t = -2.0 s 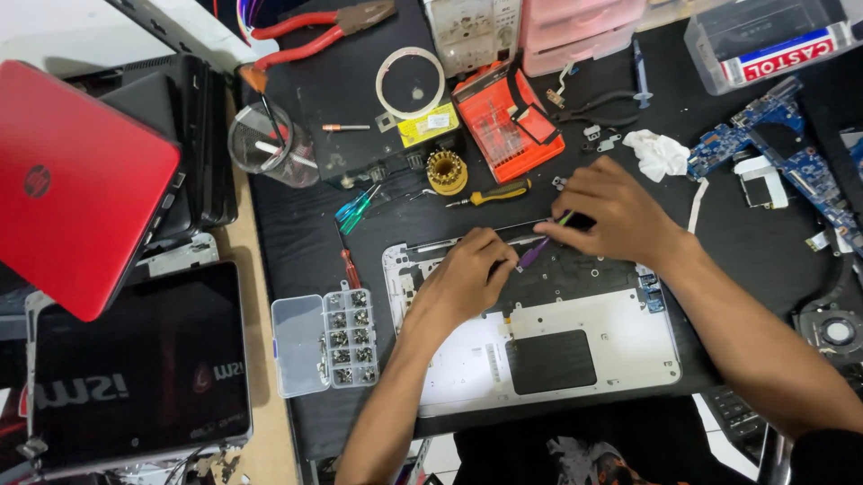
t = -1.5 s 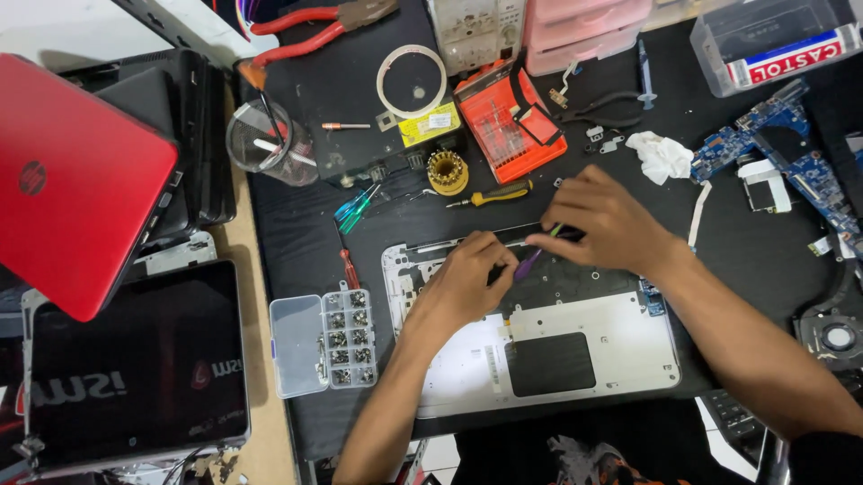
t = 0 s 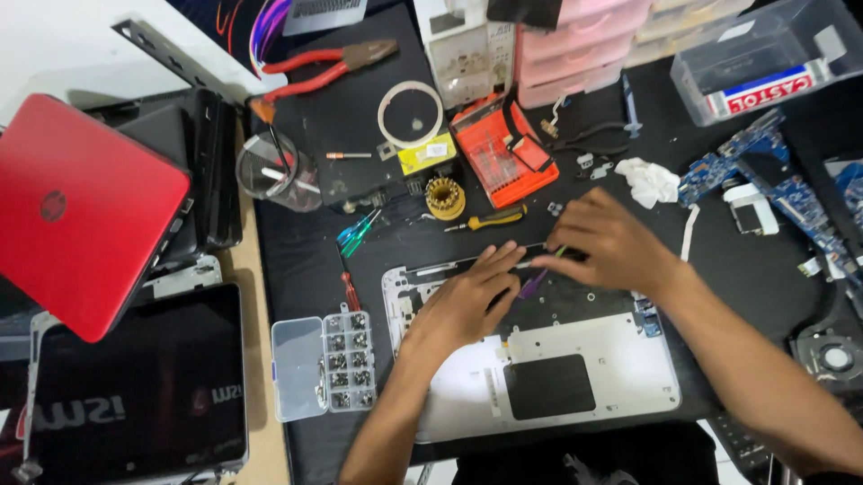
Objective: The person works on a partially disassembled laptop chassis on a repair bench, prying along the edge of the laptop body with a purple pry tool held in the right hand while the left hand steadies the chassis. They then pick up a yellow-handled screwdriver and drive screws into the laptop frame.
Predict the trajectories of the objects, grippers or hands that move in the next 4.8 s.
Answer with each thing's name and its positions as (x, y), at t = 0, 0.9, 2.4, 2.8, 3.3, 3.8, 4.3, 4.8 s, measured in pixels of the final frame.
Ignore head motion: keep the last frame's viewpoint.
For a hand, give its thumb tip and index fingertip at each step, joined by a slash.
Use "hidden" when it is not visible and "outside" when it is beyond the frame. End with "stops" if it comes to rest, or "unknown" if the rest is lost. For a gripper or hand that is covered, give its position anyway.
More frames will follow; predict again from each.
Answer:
purple and green brush-like pry tool: (542, 273) (538, 278) (541, 274) (543, 270) (548, 265) (541, 278) (534, 289) (533, 291)
right hand: (533, 262)/(553, 253) (528, 266)/(547, 258) (528, 264)/(551, 253) (532, 260)/(554, 248) (540, 248)/(562, 241) (531, 265)/(552, 255) (522, 276)/(543, 266) (520, 279)/(541, 268)

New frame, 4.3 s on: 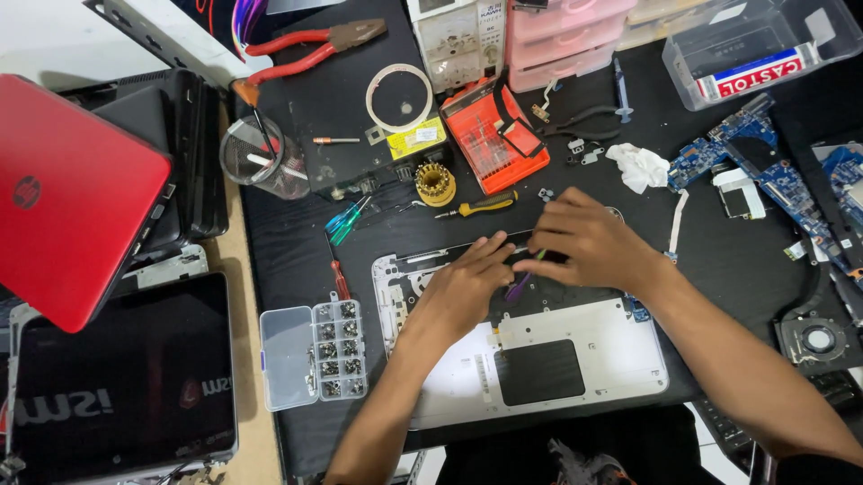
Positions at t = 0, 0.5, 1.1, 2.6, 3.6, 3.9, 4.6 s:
purple and green brush-like pry tool: (526, 276) (525, 278) (538, 260) (532, 272) stops
left hand: (510, 277)/(510, 275) (513, 279)/(508, 276) (510, 279)/(507, 277) (515, 277)/(509, 278) (492, 286)/(507, 287) stops
right hand: (514, 263)/(535, 253) (513, 266)/(533, 255) (526, 244)/(548, 237) (518, 256)/(540, 248) (514, 271)/(534, 256) stops

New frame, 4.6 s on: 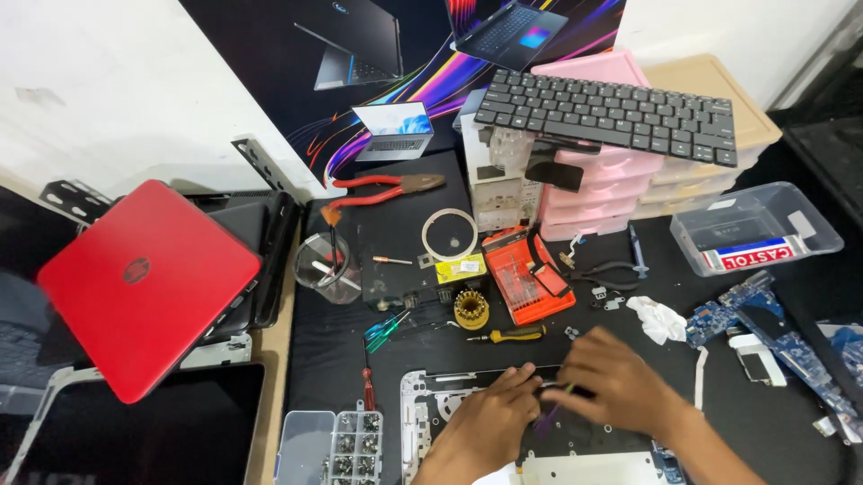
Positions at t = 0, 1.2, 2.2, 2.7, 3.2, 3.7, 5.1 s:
left hand: (517, 415)/(533, 416) (536, 407)/(535, 393) (532, 411)/(536, 405) (516, 417)/(533, 412) (527, 410)/(533, 415) (522, 409)/(531, 417) (539, 412)/(536, 408)
right hand: (539, 401)/(558, 384) (539, 407)/(557, 392) (542, 406)/(560, 392) (553, 393)/(567, 377) (555, 388)/(573, 373) (550, 399)/(569, 382) (554, 385)/(571, 382)

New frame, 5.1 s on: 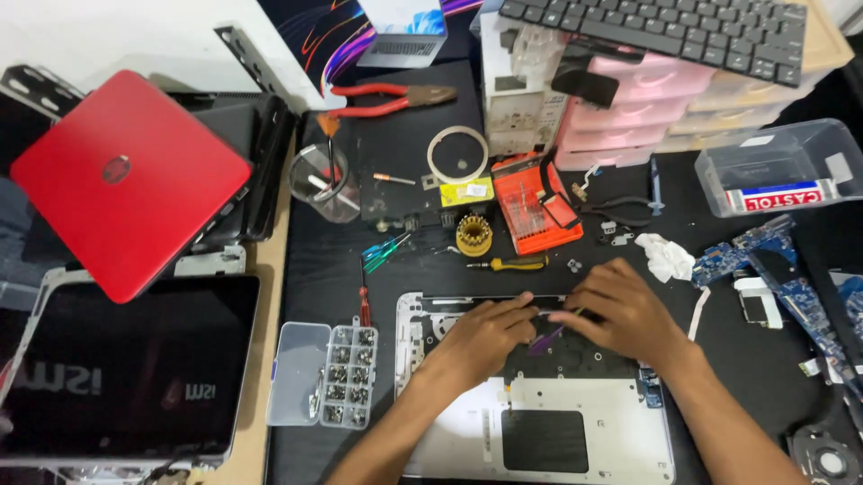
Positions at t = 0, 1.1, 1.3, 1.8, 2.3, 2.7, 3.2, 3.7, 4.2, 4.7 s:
purple and green brush-like pry tool: (556, 333) (559, 329) (553, 329) (560, 321) (562, 325) (567, 319) (557, 331) (567, 315) (571, 318) (559, 331)
right hand: (550, 315)/(568, 313) (558, 304)/(575, 307) (546, 310)/(564, 310) (558, 302)/(578, 302) (555, 306)/(574, 306) (563, 298)/(584, 299) (544, 309)/(563, 309) (560, 283)/(583, 297) (566, 282)/(589, 300) (548, 294)/(572, 310)

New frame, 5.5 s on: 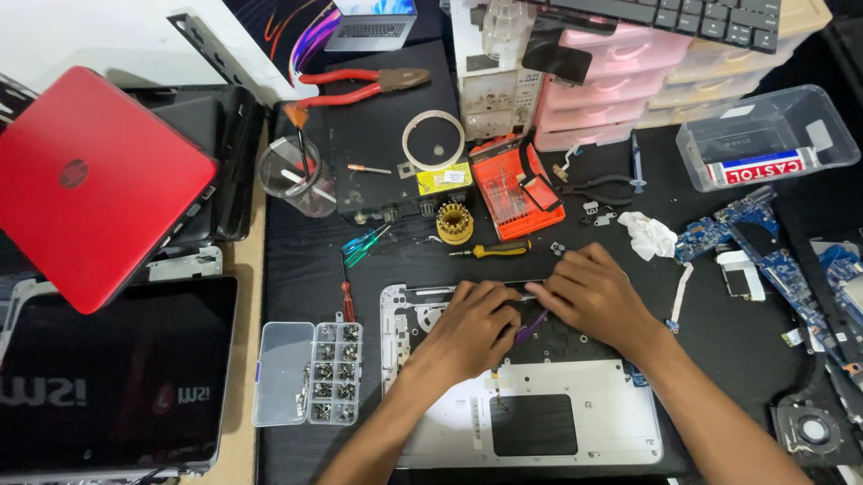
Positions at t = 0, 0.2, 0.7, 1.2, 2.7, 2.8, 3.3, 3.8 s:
purple and green brush-like pry tool: (542, 318) (554, 302) (550, 309) (542, 318) (552, 299) (542, 316) (539, 320) (548, 305)
right hand: (528, 281)/(552, 299) (548, 262)/(573, 280) (539, 273)/(563, 289) (528, 280)/(552, 296) (550, 257)/(571, 280) (534, 274)/(557, 294) (526, 280)/(550, 299) (541, 264)/(565, 283)

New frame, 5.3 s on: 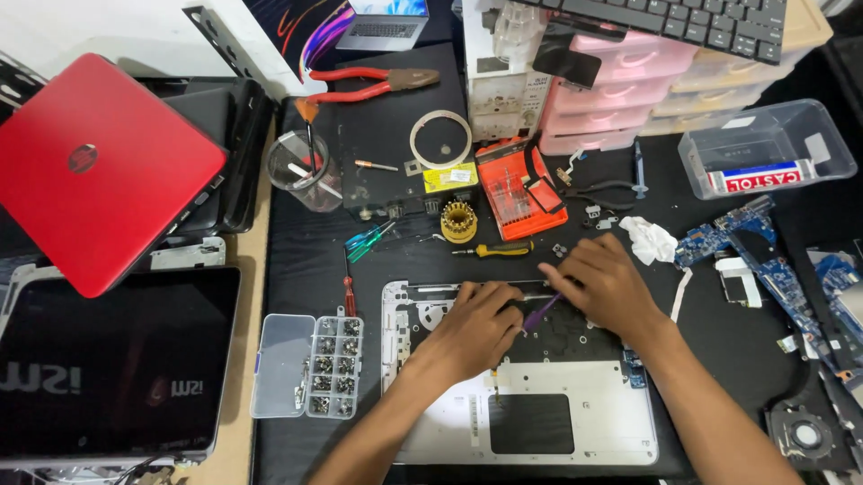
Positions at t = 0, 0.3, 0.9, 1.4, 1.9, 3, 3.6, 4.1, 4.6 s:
purple and green brush-like pry tool: (550, 303) (548, 308) (541, 319) (550, 306) (546, 317) (546, 318) (565, 309) (556, 315) (549, 314)
right hand: (542, 266)/(564, 283) (536, 270)/(559, 286) (528, 280)/(550, 296) (548, 262)/(570, 281) (533, 275)/(557, 293) (536, 276)/(558, 293) (563, 262)/(589, 282) (548, 271)/(571, 290) (540, 269)/(563, 290)

